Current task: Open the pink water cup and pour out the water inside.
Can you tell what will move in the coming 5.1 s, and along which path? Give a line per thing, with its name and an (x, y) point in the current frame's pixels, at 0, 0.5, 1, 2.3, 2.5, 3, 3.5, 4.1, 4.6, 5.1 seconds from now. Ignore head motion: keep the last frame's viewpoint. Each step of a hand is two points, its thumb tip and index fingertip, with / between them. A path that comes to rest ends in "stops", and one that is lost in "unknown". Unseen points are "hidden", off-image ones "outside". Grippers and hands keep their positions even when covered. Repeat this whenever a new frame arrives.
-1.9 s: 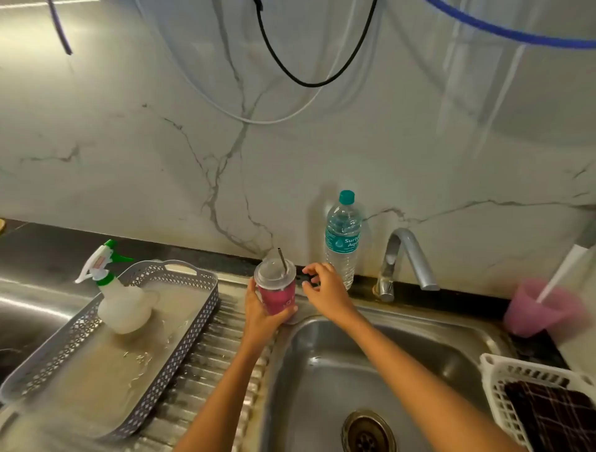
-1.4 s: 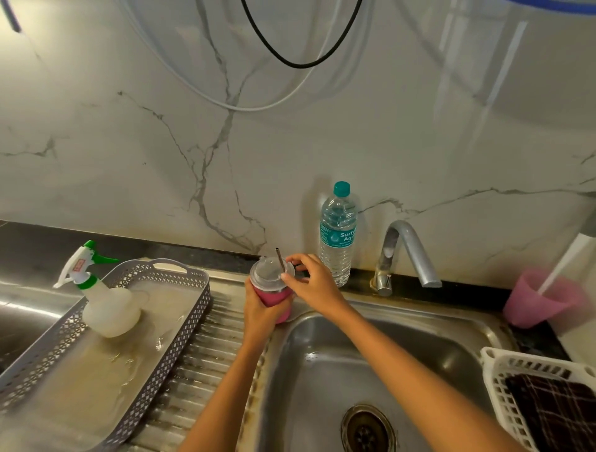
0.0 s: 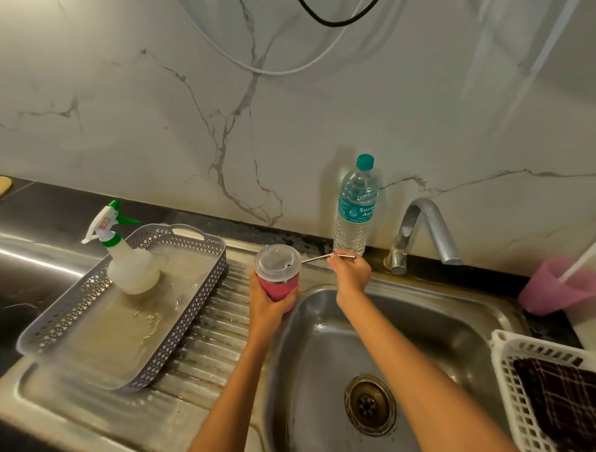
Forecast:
pink steel tumbler: (279, 283) (280, 283) (280, 283) (342, 359) (322, 357) (242, 331) (246, 327) (401, 365) (427, 344) (439, 325)
clear round plastic lid: (277, 262) (278, 262) (279, 262) (347, 319) (339, 284) (275, 287) (277, 292) stops
bent metal straw: (319, 258) (309, 268) (307, 268) (294, 271) stops
left hand: (301, 293)/(265, 260) (302, 294)/(266, 260) (302, 294)/(267, 259) (357, 381)/(344, 324) (340, 386)/(319, 324) (264, 352)/(239, 308) (270, 344)/(244, 300) (420, 411)/(390, 337) (366, 361)/(352, 328) (356, 353)/(346, 319)
right hand: (331, 258)/(337, 253) (322, 276)/(321, 273) (321, 270)/(312, 269) (331, 336)/(320, 303) (320, 293)/(326, 268) (257, 301)/(272, 276) (267, 293)/(274, 264) (380, 409)/(406, 339) (428, 375)/(434, 315) (437, 351)/(428, 297)

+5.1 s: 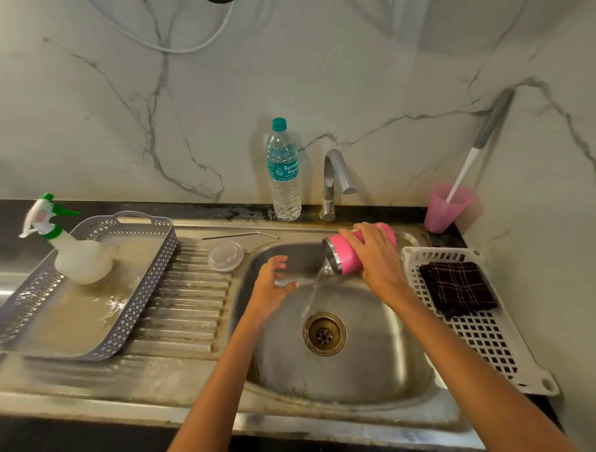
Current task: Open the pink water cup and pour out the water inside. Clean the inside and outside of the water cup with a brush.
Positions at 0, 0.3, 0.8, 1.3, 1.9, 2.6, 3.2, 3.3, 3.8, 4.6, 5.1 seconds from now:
pink steel tumbler: (358, 249) (360, 242) (351, 258) (351, 258) (364, 229) (347, 242) (311, 251) (304, 256) (296, 268) (287, 262) (286, 259)
grey and white bottle brush: (472, 156) (472, 156) (472, 156) (472, 156) (476, 150) (495, 105) (449, 193) (432, 212) (369, 252) (362, 268) (368, 251)
left hand: (298, 286)/(287, 261) (303, 286)/(291, 261) (332, 288)/(310, 259) (369, 272)/(349, 234) (377, 242)/(361, 207) (367, 255)/(346, 220) (328, 274)/(307, 228) (321, 281)/(301, 235) (309, 297)/(300, 246) (296, 288)/(297, 242) (295, 284)/(295, 239)
right hand: (359, 270)/(346, 229) (362, 273)/(345, 228) (346, 285)/(355, 239) (361, 286)/(357, 249) (456, 192)/(453, 184) (483, 133)/(475, 136) (416, 202)/(410, 210) (395, 219)/(390, 221) (345, 258)/(353, 260) (333, 268)/(348, 273) (333, 252)/(350, 260)

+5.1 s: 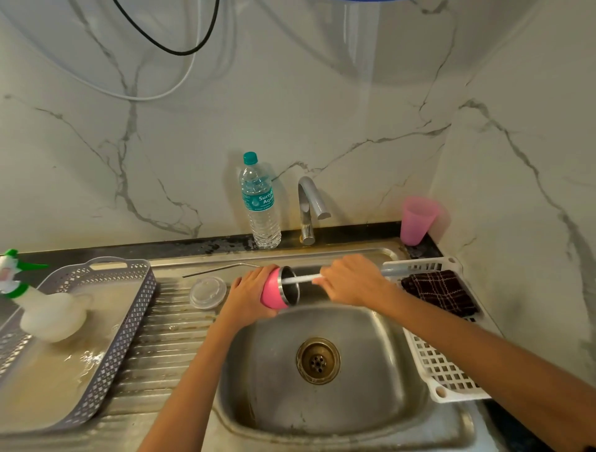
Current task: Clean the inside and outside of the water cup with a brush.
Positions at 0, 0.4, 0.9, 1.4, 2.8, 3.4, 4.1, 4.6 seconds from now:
pink steel tumbler: (269, 289) (277, 286) (272, 272) (275, 285) (267, 279) (266, 288) (260, 280) (263, 279)
grey and white bottle brush: (346, 273) (354, 272) (350, 264) (339, 293) (346, 288) (355, 279) (349, 279) (361, 275)
left hand: (282, 314)/(277, 267) (289, 311)/(285, 264) (284, 295)/(279, 248) (286, 311)/(282, 264) (280, 305)/(279, 257) (277, 312)/(279, 266) (269, 307)/(270, 261) (271, 305)/(274, 259)
right hand: (314, 277)/(333, 283) (320, 274)/(337, 280) (319, 261)/(339, 270) (311, 291)/(331, 296) (312, 282)/(331, 289) (326, 273)/(346, 283) (317, 274)/(333, 280) (326, 267)/(346, 277)

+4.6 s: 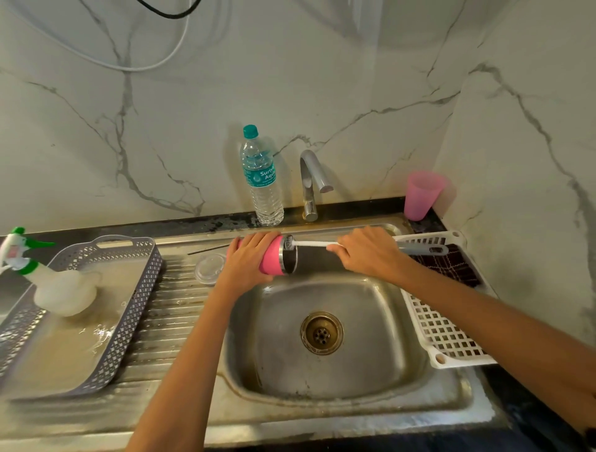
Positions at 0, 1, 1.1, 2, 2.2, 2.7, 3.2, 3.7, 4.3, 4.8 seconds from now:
grey and white bottle brush: (363, 246) (355, 275) (358, 256) (348, 256) (347, 265) (350, 242) (350, 236) (352, 248) (349, 272) (361, 256)
right hand: (329, 241)/(349, 251) (317, 270)/(337, 280) (317, 254)/(338, 263) (314, 252)/(335, 262) (305, 262)/(326, 267) (312, 241)/(335, 249) (315, 236)/(338, 244) (317, 246)/(341, 257) (304, 269)/(327, 280) (316, 252)/(338, 264)

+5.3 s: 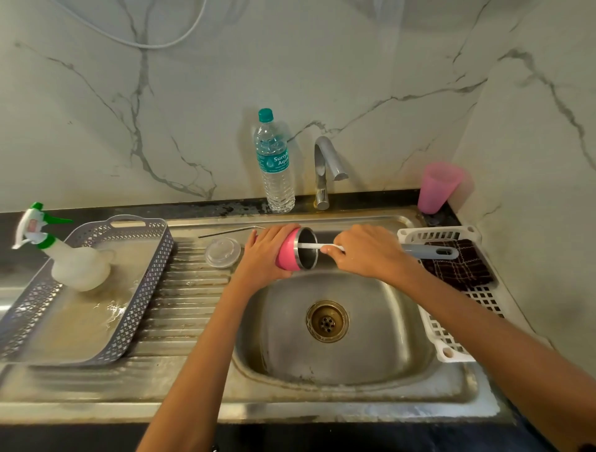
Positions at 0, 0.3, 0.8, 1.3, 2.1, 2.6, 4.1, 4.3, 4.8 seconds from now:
pink steel tumbler: (284, 249) (280, 247) (265, 245) (285, 248) (264, 249) (273, 256) (285, 263) (270, 262) (280, 258)
grey and white bottle brush: (369, 249) (369, 249) (372, 253) (356, 256) (373, 262) (362, 261) (372, 253) (379, 254) (370, 262)
left hand: (296, 275)/(294, 228) (291, 272)/(289, 226) (277, 268)/(273, 221) (295, 273)/(297, 225) (276, 272)/(274, 224) (283, 281)/(288, 234) (293, 290)/(296, 240) (280, 288)/(281, 239) (289, 283)/(290, 234)
right hand: (322, 245)/(345, 256) (321, 247)/(346, 258) (324, 251)/(347, 261) (313, 253)/(337, 261) (329, 257)/(355, 269) (322, 258)/(345, 266) (322, 253)/(352, 264) (331, 254)/(361, 266) (318, 260)/(345, 271)

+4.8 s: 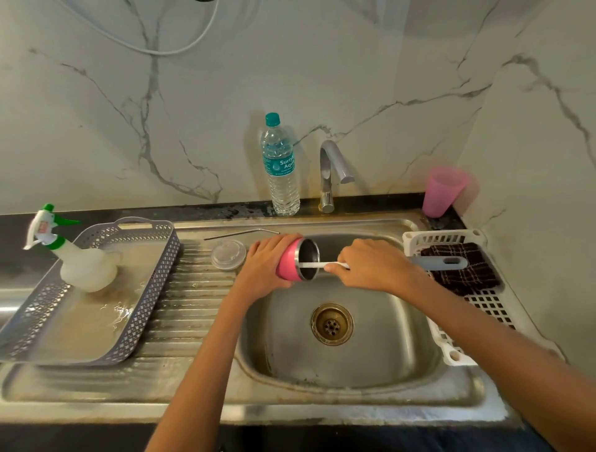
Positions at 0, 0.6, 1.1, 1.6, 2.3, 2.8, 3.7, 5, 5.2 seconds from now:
pink steel tumbler: (286, 260) (283, 261) (271, 255) (282, 258) (279, 265) (293, 264) (280, 260) (281, 265) (279, 256)
grey and white bottle brush: (376, 265) (361, 265) (376, 265) (366, 264) (391, 244) (372, 249) (368, 249) (370, 256) (363, 270)
left hand: (295, 285)/(296, 236) (293, 286)/(295, 238) (284, 280)/(279, 232) (295, 283)/(289, 233) (289, 292)/(291, 241) (302, 291)/(303, 240) (289, 285)/(286, 237) (288, 290)/(291, 244) (290, 280)/(289, 234)
right hand: (324, 262)/(352, 273) (315, 265)/(340, 272) (330, 264)/(358, 276) (324, 261)/(347, 268) (343, 244)/(371, 253) (326, 248)/(354, 256) (330, 246)/(347, 251) (330, 252)/(350, 260) (323, 265)/(343, 274)

